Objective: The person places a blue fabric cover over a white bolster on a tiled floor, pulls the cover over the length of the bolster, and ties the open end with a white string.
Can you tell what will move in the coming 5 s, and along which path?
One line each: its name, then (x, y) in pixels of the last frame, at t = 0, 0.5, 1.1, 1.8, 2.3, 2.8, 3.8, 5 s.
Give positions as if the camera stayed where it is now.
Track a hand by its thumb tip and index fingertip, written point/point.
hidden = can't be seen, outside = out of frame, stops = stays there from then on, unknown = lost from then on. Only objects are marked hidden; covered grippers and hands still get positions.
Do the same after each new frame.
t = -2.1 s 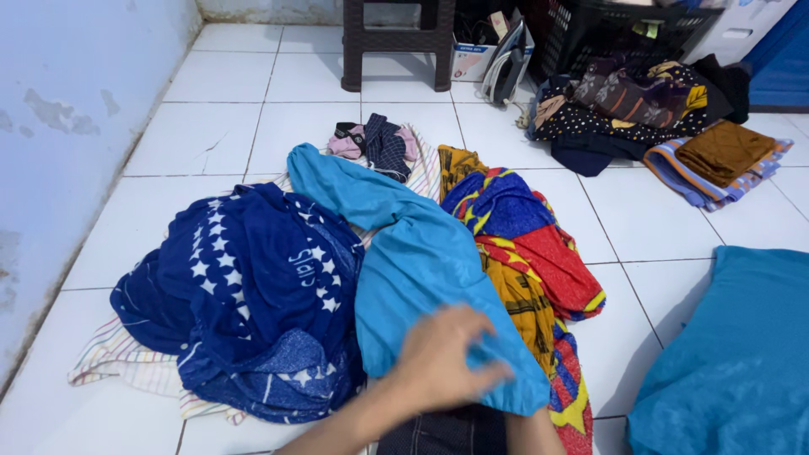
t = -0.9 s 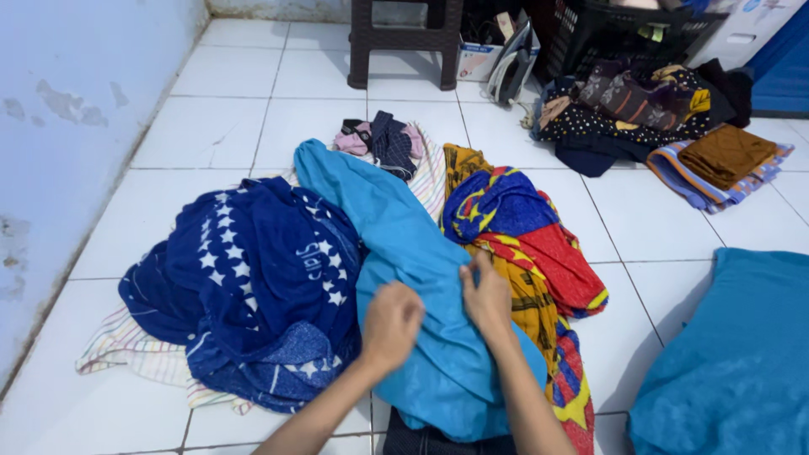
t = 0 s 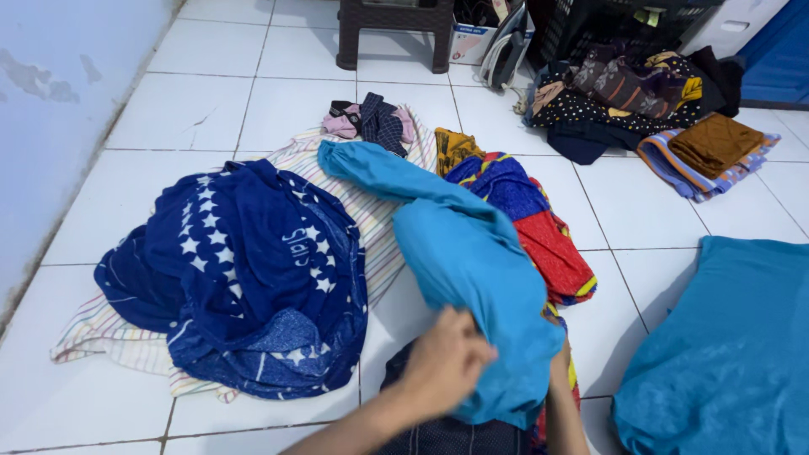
turquoise drawstring bolster cover: (470, 272) (449, 291) (495, 257) (430, 267) (423, 268) (428, 270) (426, 274) (421, 256)
dark navy striped bolster: (449, 437) (436, 441) (435, 423) (426, 407) (433, 401) stops
left hand: (478, 356)/(479, 357) (450, 383)/(429, 381) (425, 226)/(415, 238) (360, 277)/(362, 278) (365, 288)/(365, 284) (387, 244)/(378, 222) (412, 274)/(417, 239) (408, 252)/(413, 224)
right hand: (537, 320)/(540, 318) (488, 276)/(497, 263) (529, 292)/(566, 295) (470, 280)/(478, 280) (459, 224)/(466, 221) (469, 262)/(472, 262) (473, 269)/(477, 270) (456, 238)/(462, 225)

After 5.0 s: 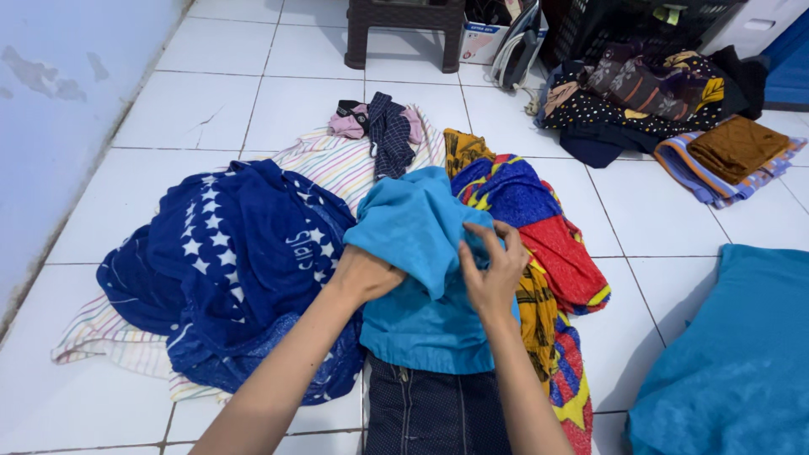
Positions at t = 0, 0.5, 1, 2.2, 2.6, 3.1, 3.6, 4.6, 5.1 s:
turquoise drawstring bolster cover: (427, 259) (445, 266) (426, 265) (409, 256) (539, 164) (368, 225) (379, 219) (409, 271) (402, 273)
dark navy striped bolster: (432, 411) (432, 411) (432, 411) (430, 421) (524, 393) (468, 384) (463, 385) (531, 427) (551, 413)
left hand: (415, 256)/(420, 227) (378, 253)/(383, 245) (375, 259)/(373, 247) (339, 287)/(320, 293) (332, 251)/(327, 238) (327, 283)/(324, 288) (409, 314)/(393, 294) (486, 376)/(491, 365) (482, 400)/(481, 386)
right hand: (464, 243)/(471, 230) (556, 235)/(558, 242) (467, 268)/(492, 237) (443, 301)/(463, 265) (538, 230)/(554, 201) (411, 341)/(395, 291) (453, 307)/(483, 301) (423, 329)/(429, 294) (412, 319)/(416, 287)

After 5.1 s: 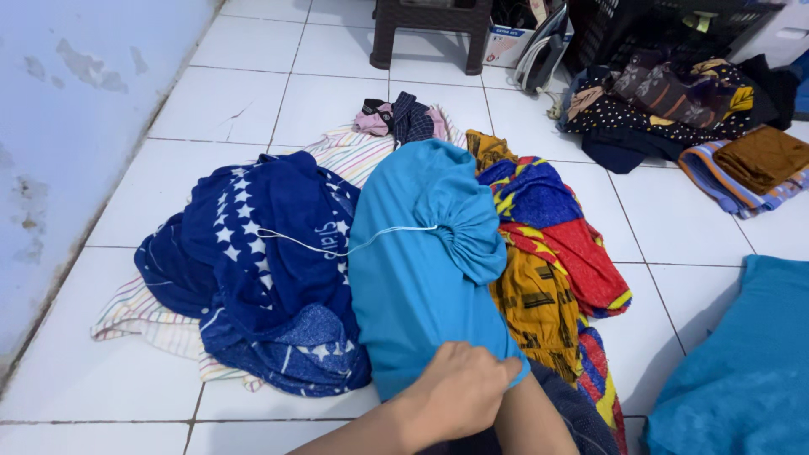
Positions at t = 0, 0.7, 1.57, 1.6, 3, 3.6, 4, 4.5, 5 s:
turquoise drawstring bolster cover: (423, 265) (396, 289) (363, 261) (363, 255) (397, 207) (400, 179) (436, 223) (395, 175) (447, 162)
dark navy striped bolster: (566, 411) (554, 412) (536, 400) (535, 400) (408, 374) (425, 330) (473, 331) (407, 326) (525, 267)
left hand: (500, 393)/(499, 379) (361, 130)/(361, 128) (399, 408)/(382, 360) (392, 397)/(383, 355) (307, 303)/(302, 292) (313, 289)/(309, 272) (389, 376)/(391, 360) (371, 271)/(372, 270) (515, 349)/(474, 239)
right hand: (427, 314)/(432, 282) (425, 348)/(429, 320) (413, 317)/(415, 295) (413, 317)/(415, 295) (425, 338)/(425, 314) (473, 304)/(467, 281) (488, 232)/(482, 219) (441, 220)/(461, 197) (569, 158)/(554, 149)

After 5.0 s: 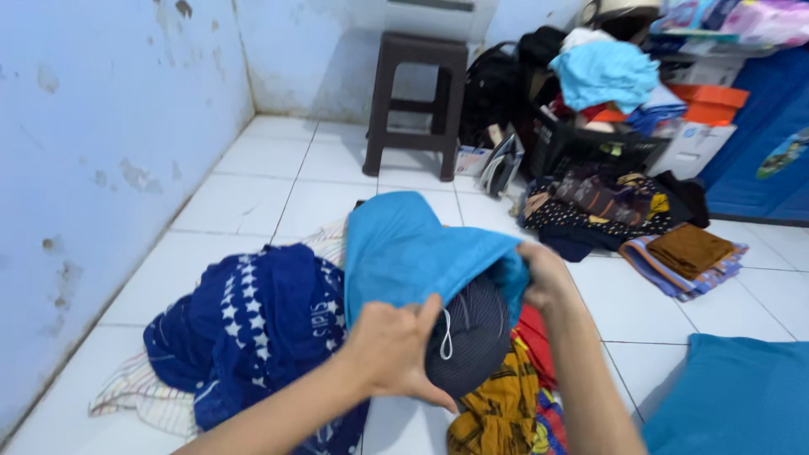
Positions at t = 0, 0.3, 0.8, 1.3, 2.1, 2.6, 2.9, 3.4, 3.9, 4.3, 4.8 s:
turquoise drawstring bolster cover: (411, 253) (481, 198) (518, 148) (450, 194) (387, 282) (389, 277) (386, 270) (337, 283) (353, 285) (337, 290) (407, 260)
left hand: (454, 398)/(423, 311) (423, 124)/(425, 107) outside/(451, 9) (459, 23)/(441, 17) (237, 249)/(226, 242) (365, 363)/(365, 302) (336, 309)/(343, 291) (300, 316)/(299, 291) (341, 323)/(327, 278) (218, 306)/(170, 313) (304, 328)/(271, 319)
right hand: (506, 249)/(495, 243) (638, 182)/(597, 143) (723, 78)/(730, 21) (479, 223)/(538, 164) (380, 376)/(363, 370) (446, 279)/(476, 287) (435, 290)/(455, 292) (473, 262)/(514, 272) (501, 277)/(538, 263) (466, 292)/(491, 270) (534, 214)/(559, 201)

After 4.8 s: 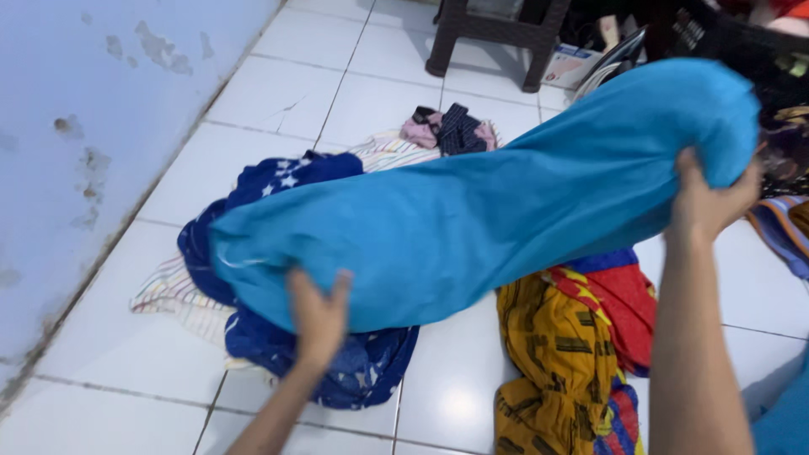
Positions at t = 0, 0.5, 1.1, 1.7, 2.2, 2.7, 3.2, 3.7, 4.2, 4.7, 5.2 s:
turquoise drawstring bolster cover: (487, 215) (459, 230) (451, 251) (498, 246) (492, 252) (494, 249) (498, 251) (490, 248) (492, 248) (496, 252) (495, 245)
left hand: (346, 278)/(308, 260) (303, 290)/(292, 279) (245, 307)/(242, 259) (432, 303)/(434, 306) (418, 306)/(411, 313) (414, 311)/(419, 310) (424, 316)/(423, 332) (426, 309)/(420, 328) (420, 315)/(413, 330) (415, 308)/(412, 327) (408, 331)/(410, 311)
right hand: (671, 165)/(717, 151) (423, 250)/(422, 237) (252, 308)/(252, 307) (704, 291)/(689, 309) (493, 302)/(518, 283) (430, 309)/(439, 308) (447, 303)/(453, 305) (451, 283)/(465, 309) (521, 274)/(531, 310) (454, 297)/(450, 283) (424, 307)/(438, 309)

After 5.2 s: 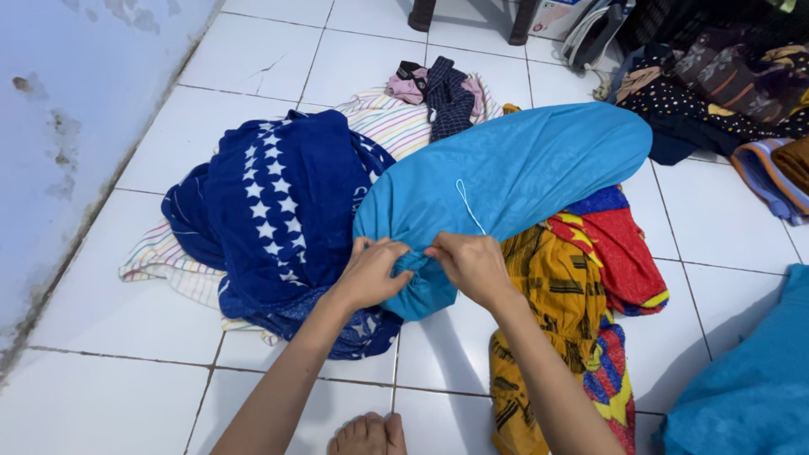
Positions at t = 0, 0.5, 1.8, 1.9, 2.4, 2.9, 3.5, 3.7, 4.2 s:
left hand: (409, 278)/(409, 259) (422, 264)/(407, 258) (423, 254)/(408, 248) (422, 258)/(414, 251) (414, 261)/(411, 256) (412, 258)/(413, 250) (414, 256)/(411, 249) (417, 278)/(415, 268) (422, 269)/(421, 271)
right hand: (424, 252)/(438, 253) (418, 247)/(421, 251) (419, 236)/(424, 244) (418, 235)/(422, 244) (416, 241)/(427, 243) (419, 237)/(426, 244) (417, 242)/(425, 250) (432, 243)/(439, 250) (429, 257)/(441, 256)

